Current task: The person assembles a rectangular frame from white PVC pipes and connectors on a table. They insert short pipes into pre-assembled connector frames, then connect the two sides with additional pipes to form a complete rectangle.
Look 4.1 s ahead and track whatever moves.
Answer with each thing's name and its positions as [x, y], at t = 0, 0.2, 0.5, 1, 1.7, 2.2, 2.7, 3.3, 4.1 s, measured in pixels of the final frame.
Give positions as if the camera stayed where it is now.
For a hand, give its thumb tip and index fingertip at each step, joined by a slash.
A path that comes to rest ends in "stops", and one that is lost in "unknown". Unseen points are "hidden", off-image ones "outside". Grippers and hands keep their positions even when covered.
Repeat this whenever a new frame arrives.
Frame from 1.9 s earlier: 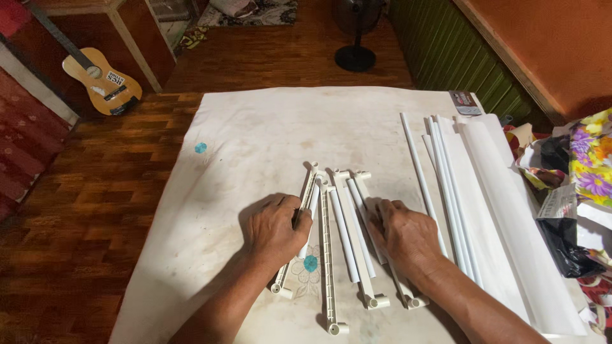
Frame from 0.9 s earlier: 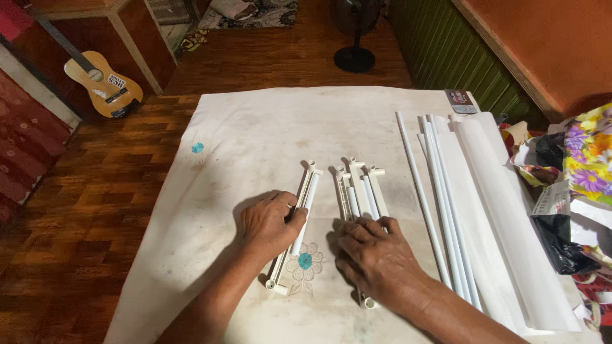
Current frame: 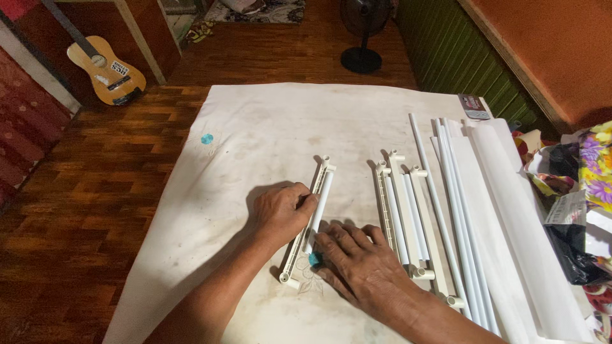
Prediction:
short white pipe: [319, 211] [319, 211] [320, 212] [328, 216] [342, 230] [340, 235] [352, 229] [352, 216] [350, 216]
left hand: [314, 200]/[308, 203] [314, 196]/[307, 198] [320, 201]/[306, 202] [323, 183]/[308, 191] [328, 191]/[318, 195] [328, 200]/[318, 192] [325, 197]/[316, 192] [326, 193]/[315, 188] [322, 193]/[313, 183]
right hand: [320, 271]/[320, 235] [309, 276]/[310, 240] [320, 267]/[323, 234] [323, 263]/[331, 237] [354, 260]/[333, 238] [340, 270]/[326, 246] [343, 265]/[344, 243] [368, 244]/[366, 217] [366, 248]/[353, 234]

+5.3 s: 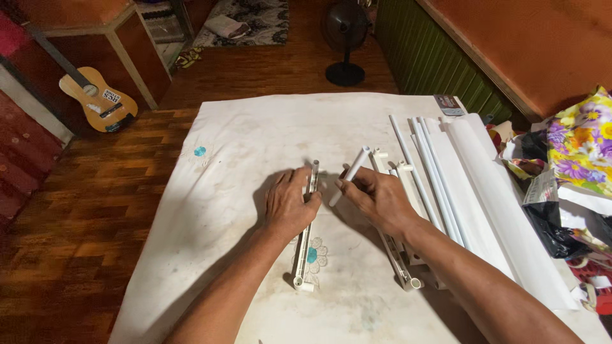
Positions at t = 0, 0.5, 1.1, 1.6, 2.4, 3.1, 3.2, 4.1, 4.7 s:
cream plastic connector bar: [308, 222] [300, 222] [295, 226] [288, 243] [325, 262] stops
short white pipe: [349, 177] [355, 169] [348, 176] [353, 168] [359, 161] [358, 157] [354, 157] [349, 158] [331, 161]
left hand: [315, 193]/[311, 174] [312, 205]/[310, 154] [310, 202]/[307, 155] [310, 181]/[308, 169] [330, 200]/[326, 190] [334, 202]/[324, 190] [334, 200]/[324, 188] stops
right hand: [343, 188]/[345, 185] [343, 181]/[344, 184] [338, 188]/[341, 196] [343, 183]/[342, 187] [345, 176]/[344, 174] [343, 173]/[345, 175] [340, 173]/[341, 174] [337, 173]/[337, 172] [326, 177]/[335, 180]

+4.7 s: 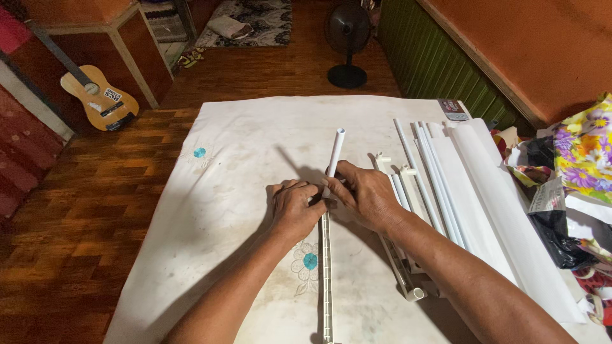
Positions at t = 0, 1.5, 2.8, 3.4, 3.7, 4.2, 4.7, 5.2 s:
cream plastic connector bar: [327, 268] [325, 267] [329, 249] [326, 227] [323, 209] [320, 203] stops
short white pipe: [333, 164] [330, 166] [310, 153] [319, 136] [314, 121] [309, 120] [311, 116] [312, 116]
left hand: [330, 203]/[324, 196] [332, 202]/[327, 196] [320, 189]/[315, 192] [316, 187]/[304, 172] [320, 190]/[313, 185] [322, 191]/[313, 187] stops
right hand: [327, 181]/[337, 184] [327, 183]/[327, 176] [348, 196]/[353, 198] [320, 233]/[341, 245] [309, 213]/[333, 215] [315, 236]/[342, 242] [312, 231]/[333, 240] [333, 235]/[348, 240]

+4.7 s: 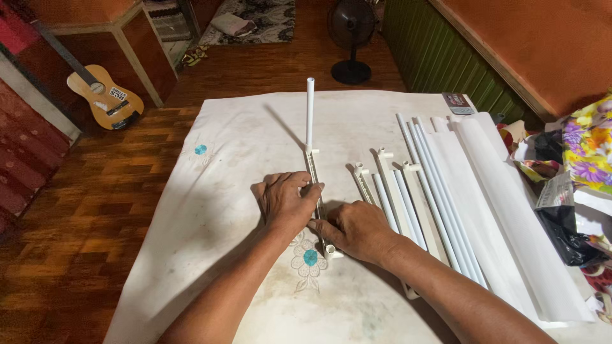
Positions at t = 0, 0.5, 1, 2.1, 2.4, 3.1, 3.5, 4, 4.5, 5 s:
short white pipe: [388, 212] [388, 212] [388, 212] [392, 213] [392, 191] [357, 200] [347, 207] [341, 215] [329, 225] [326, 225]
right hand: [311, 229]/[333, 238] [332, 233]/[348, 238] [393, 195]/[408, 201] [380, 214]/[400, 225] [386, 189]/[399, 200] [350, 219]/[349, 211] [343, 225]/[339, 214] [338, 233]/[335, 219] [327, 246]/[325, 235] [318, 245]/[323, 240]

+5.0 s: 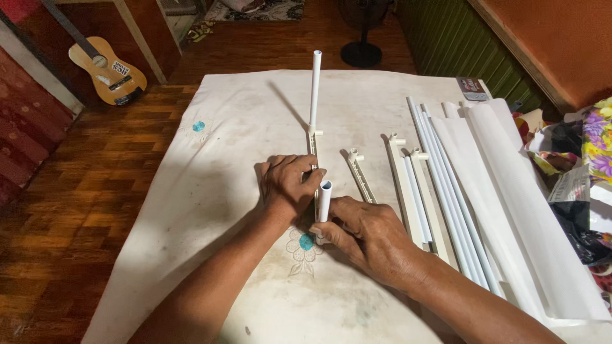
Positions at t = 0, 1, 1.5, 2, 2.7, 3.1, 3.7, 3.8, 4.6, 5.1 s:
short white pipe: [315, 90] [314, 92] [312, 92] [313, 93] [310, 94] [303, 94] [315, 87] stops
short white pipe: [323, 210] [325, 209] [322, 210] [322, 208] [319, 205] [311, 207] [323, 197] [322, 197] [324, 197] [329, 188]
left hand: [321, 175]/[314, 168] [321, 173]/[314, 167] [324, 178]/[314, 168] [324, 177]/[314, 167] [322, 176]/[313, 166] [319, 173]/[309, 166] [320, 173]/[308, 163] [319, 173]/[309, 163] [322, 173]/[312, 165] [306, 176]/[311, 175]
right hand: [315, 231]/[320, 225] [321, 234]/[321, 223] [316, 234]/[322, 229] [314, 233]/[320, 229] [324, 238]/[333, 208] [320, 243]/[324, 231] [319, 241]/[332, 229] [320, 240]/[333, 226] [327, 236]/[333, 224] [336, 225]/[338, 213]

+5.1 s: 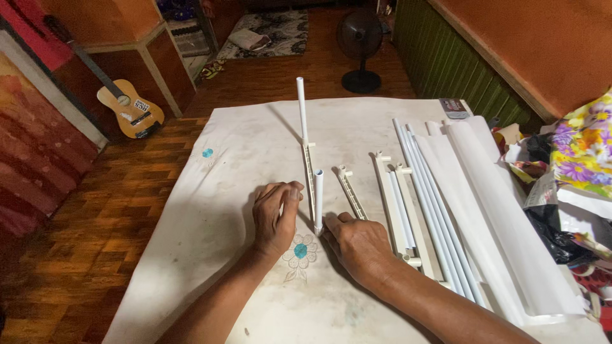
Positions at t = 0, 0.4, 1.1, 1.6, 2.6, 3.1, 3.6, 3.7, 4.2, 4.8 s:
cream plastic connector bar: [311, 186] [312, 180] [282, 156] [259, 155] [257, 155] [259, 153] stops
short white pipe: [303, 110] [302, 105] [280, 87] [250, 87] [248, 87] [249, 87] [249, 87] [249, 87] [249, 87] [237, 91]
short white pipe: [318, 200] [329, 191] [274, 158] [244, 156] [240, 156] [238, 157] [238, 157] [238, 157] [238, 157] [226, 155]
cream plastic connector bar: [369, 230] [369, 230] [369, 230] [369, 230] [369, 230] [369, 230] [366, 219] stops
left hand: [295, 190]/[302, 189] [325, 227]/[320, 214] [283, 191]/[278, 186] [261, 187]/[256, 184] [262, 187]/[253, 183] [268, 177]/[230, 158] [316, 208]/[312, 195] [316, 208]/[313, 196] [313, 206]/[311, 200] [261, 181]/[244, 170]
right hand: [328, 235]/[330, 223] [333, 230]/[335, 218] [330, 239]/[333, 215] [323, 243]/[327, 222] [324, 244]/[325, 221] [339, 216]/[342, 204] [355, 221]/[371, 215] [354, 220]/[371, 213] stops

